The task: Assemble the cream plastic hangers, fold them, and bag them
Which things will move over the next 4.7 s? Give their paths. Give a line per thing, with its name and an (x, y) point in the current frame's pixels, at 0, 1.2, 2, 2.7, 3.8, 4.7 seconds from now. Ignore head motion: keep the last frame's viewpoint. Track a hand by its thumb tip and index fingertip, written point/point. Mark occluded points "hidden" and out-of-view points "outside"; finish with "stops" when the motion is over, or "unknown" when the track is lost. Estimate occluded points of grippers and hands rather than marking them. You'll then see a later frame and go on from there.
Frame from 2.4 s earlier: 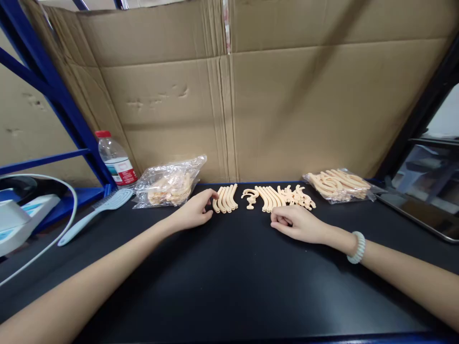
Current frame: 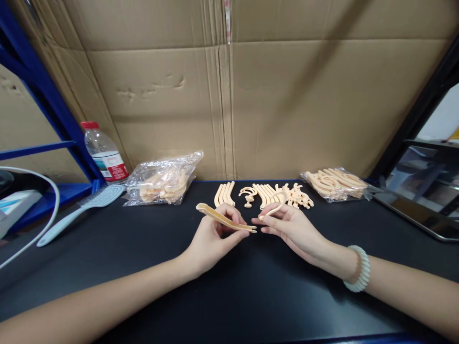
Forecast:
cream plastic hanger arm: (224, 220) (230, 238) (223, 221) (220, 216) (219, 215) (224, 218)
cream plastic hanger hook: (276, 204) (265, 209) (277, 211) (263, 204) (248, 201) (247, 218)
cream plastic hanger arm: (261, 195) (261, 195) (261, 195) hidden (273, 177) (269, 209)
left hand: (251, 230)/(238, 227) (256, 240)/(241, 247) (256, 232)/(236, 229) (255, 228)/(253, 223) (252, 227)/(247, 223) (260, 243)/(254, 238)
right hand: (262, 218)/(265, 216) (256, 237)/(261, 235) (259, 230)/(262, 231) (272, 196)/(265, 196) (288, 180)/(282, 185) (258, 235)/(258, 228)

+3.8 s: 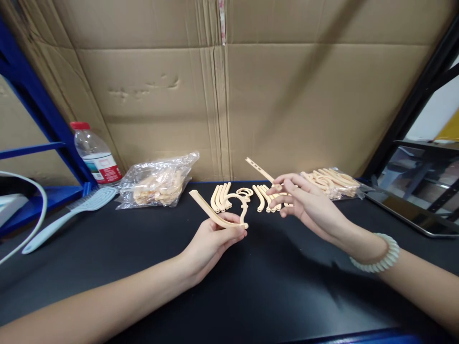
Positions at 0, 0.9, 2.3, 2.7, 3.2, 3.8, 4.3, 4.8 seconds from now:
cream plastic hanger arm: (214, 217) (223, 220) (222, 220) (226, 210) (213, 200) (229, 234) (229, 226) (225, 221)
cream plastic hanger hook: (243, 203) (242, 219) (243, 221) (250, 210) (240, 191) (252, 215) (249, 205) (248, 202)
cream plastic hanger arm: (268, 178) (264, 210) (258, 215) (264, 204) (264, 214) (271, 232) (270, 222) (270, 221)
left hand: (248, 229)/(242, 225) (256, 244)/(250, 239) (256, 248)/(243, 239) (257, 239)/(248, 233) (227, 204)/(226, 204) (213, 233)/(212, 232) (216, 227)/(214, 228) (215, 208)/(213, 210)
right hand: (283, 180)/(277, 185) (254, 236)/(254, 229) (249, 243)/(255, 241) (250, 238)/(257, 232) (279, 218)/(276, 209) (289, 231)/(287, 229) (284, 223)/(285, 225) (281, 221)/(283, 220)

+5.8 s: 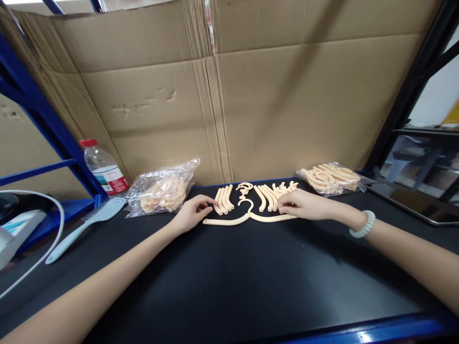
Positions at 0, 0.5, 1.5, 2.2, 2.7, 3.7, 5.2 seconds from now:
cream plastic hanger arm: (217, 201) (217, 202) (207, 194) (225, 210) (233, 212) (229, 223) (230, 232)
cream plastic hanger hook: (247, 184) (247, 184) (253, 188) (255, 164) (288, 185) (264, 208) (262, 211)
left hand: (213, 209)/(219, 207) (214, 210)/(219, 211) (206, 199)/(212, 197) (234, 212)/(233, 214) (242, 224)/(226, 204) (252, 236)/(237, 229) (257, 243)/(245, 242)
right hand: (279, 210)/(285, 217) (279, 210)/(284, 217) (263, 188)/(255, 188) (254, 167)/(253, 168) (281, 186)/(283, 187) (264, 226)/(264, 209) (257, 231)/(264, 233)

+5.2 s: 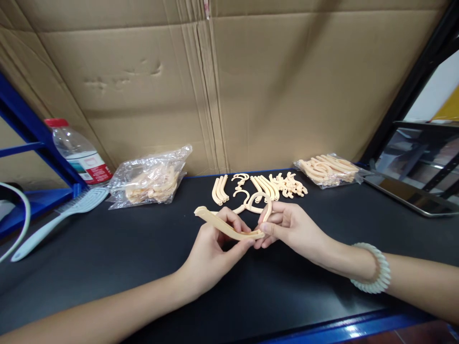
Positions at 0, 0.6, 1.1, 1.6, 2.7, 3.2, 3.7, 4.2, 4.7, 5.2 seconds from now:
cream plastic hanger arm: (224, 227) (222, 217) (218, 212) (220, 213) (219, 213) (221, 215) (222, 217) (222, 215) (221, 214) (200, 197)
cream plastic hanger hook: (268, 205) (263, 203) (238, 201) (244, 197) (237, 208) (240, 213) (242, 218) (242, 214) (250, 201) (231, 177)
cream plastic hanger arm: (257, 186) (257, 186) (257, 186) (259, 186) (264, 189) (262, 198) (260, 201) (257, 202) (258, 198) (264, 206)
left hand: (254, 238)/(241, 237) (253, 230)/(237, 216) (251, 224)/(234, 217) (251, 225)/(236, 221) (252, 230)/(233, 225) (254, 233)/(236, 227) (254, 238)/(240, 230) (254, 235)/(237, 230) (254, 233)/(237, 228) (229, 204)/(215, 203)
right hand: (255, 225)/(262, 226) (252, 229)/(254, 231) (261, 193)/(257, 192) (258, 191)/(255, 196) (259, 220)/(258, 209) (256, 226)/(251, 216) (256, 227)/(249, 219) (253, 232)/(253, 229) (250, 230)/(257, 228) (275, 206)/(275, 202)

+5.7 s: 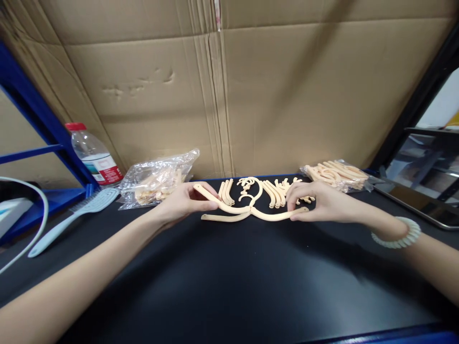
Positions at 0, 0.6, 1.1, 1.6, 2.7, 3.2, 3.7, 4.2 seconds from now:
cream plastic hanger arm: (221, 204) (226, 227) (230, 227) stops
cream plastic hanger hook: (257, 184) (253, 202) (253, 202) (256, 198) stops
cream plastic hanger arm: (279, 217) (276, 228) (277, 226) (279, 220) stops
left hand: (220, 206)/(219, 200) (218, 227)/(215, 222) (222, 228)/(228, 222) (220, 227)/(226, 222) (217, 222)/(221, 216) (217, 210)/(218, 206) (216, 208)/(216, 203) (213, 206)/(216, 204)
right hand: (292, 218)/(293, 217) (292, 224)/(296, 223) (287, 227)/(287, 220) (292, 218)/(290, 217) (305, 217)/(301, 215) stops

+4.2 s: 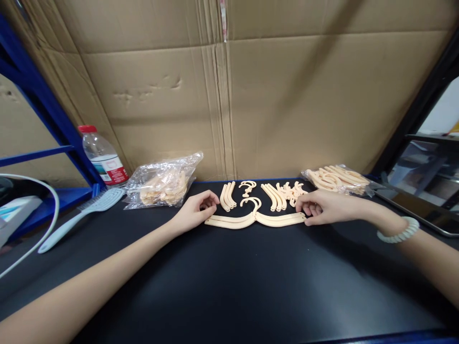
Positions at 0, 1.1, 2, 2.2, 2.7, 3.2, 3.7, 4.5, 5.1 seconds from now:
cream plastic hanger arm: (222, 198) (220, 199) (206, 193) (212, 182) (244, 225) (235, 224) (235, 233) stops
cream plastic hanger hook: (250, 183) (249, 184) (259, 174) (272, 180) (270, 219) (279, 208) (267, 204) (275, 202) (271, 206)
left hand: (216, 207)/(218, 206) (205, 209)/(227, 201) (210, 198)/(215, 201) (213, 194)/(223, 197) (252, 229)/(249, 234) (256, 234)/(243, 228) (253, 236)/(242, 236) (256, 234)/(242, 237) (258, 239)/(247, 243)
right hand: (306, 222)/(300, 216) (259, 191)/(254, 187) (267, 168)/(263, 171) (282, 184)/(276, 181) (272, 216)/(264, 218) (268, 226)/(268, 223) (266, 226)/(266, 232) (268, 220)/(274, 229) (268, 222)/(271, 232)

